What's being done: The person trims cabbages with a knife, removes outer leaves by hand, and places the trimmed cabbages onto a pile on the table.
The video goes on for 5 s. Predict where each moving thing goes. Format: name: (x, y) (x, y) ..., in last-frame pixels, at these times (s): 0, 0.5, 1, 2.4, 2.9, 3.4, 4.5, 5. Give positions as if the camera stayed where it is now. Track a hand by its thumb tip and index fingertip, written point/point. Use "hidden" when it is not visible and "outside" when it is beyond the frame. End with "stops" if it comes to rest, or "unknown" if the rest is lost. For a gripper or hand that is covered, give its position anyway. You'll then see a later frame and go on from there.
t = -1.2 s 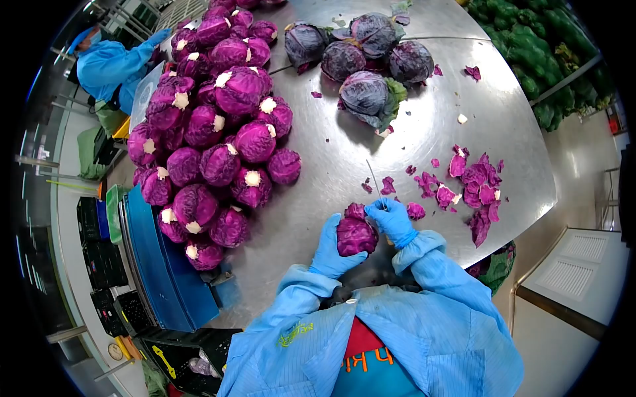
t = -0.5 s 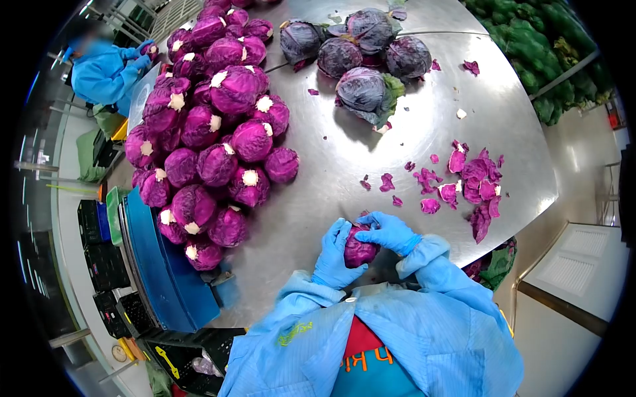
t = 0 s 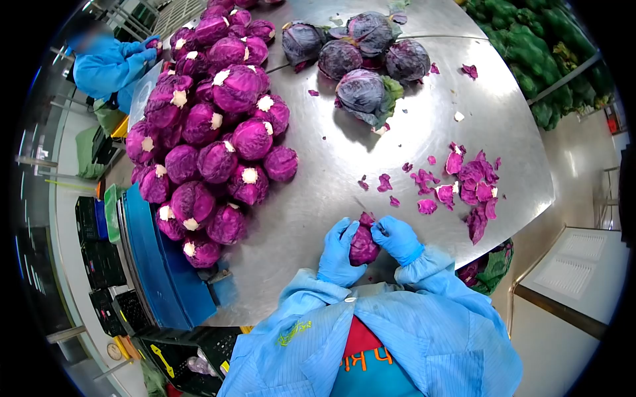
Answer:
trimmed purple cabbage: (362, 245) (338, 241) (332, 250) (327, 250) (330, 251) (330, 251) (326, 251) (295, 256)
trimming knife: hidden (433, 220) (363, 232) (355, 244) (365, 239) (341, 233) (385, 241) (402, 176)
large purple cabbage leaf: (367, 219) (422, 233) (434, 226) stops
left hand: (366, 259)/(356, 223) (345, 260)/(323, 223) (337, 267)/(315, 235) (338, 253)/(315, 241) (343, 257)/(316, 243) (347, 259)/(315, 242) (329, 259)/(321, 238) (275, 236)/(326, 232)
right hand: (371, 231)/(378, 230) (430, 220)/(436, 211) (349, 245)/(350, 232) (343, 249)/(351, 244) (346, 244)/(357, 240) (346, 241)/(345, 232) (378, 221)/(372, 225) (396, 202)/(400, 182)

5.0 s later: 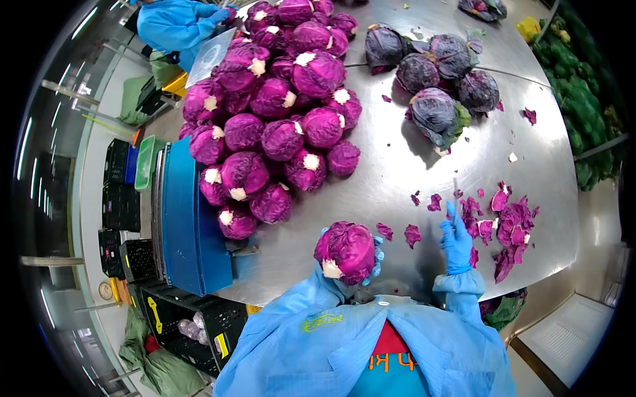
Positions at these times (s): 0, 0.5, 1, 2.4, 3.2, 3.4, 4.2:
trimmed purple cabbage: (346, 252) (356, 230) (349, 233) (205, 114) (207, 109) (211, 114) (211, 114)
trimming knife: (456, 201) (422, 217) (407, 208) hidden hidden (455, 181) hidden
left hand: (328, 228)/(380, 236) (326, 226)/(370, 217) (340, 223)/(372, 224) (212, 109)/(182, 114) (216, 111)/(176, 106) (309, 95)/(275, 67) (452, 123)/(428, 85)
right hand: (444, 224)/(452, 206) (411, 236)/(411, 233) (401, 225)/(398, 222) (399, 236)/(401, 235) (409, 223)/(414, 212) (443, 198)/(448, 187) (493, 77)/(491, 72)

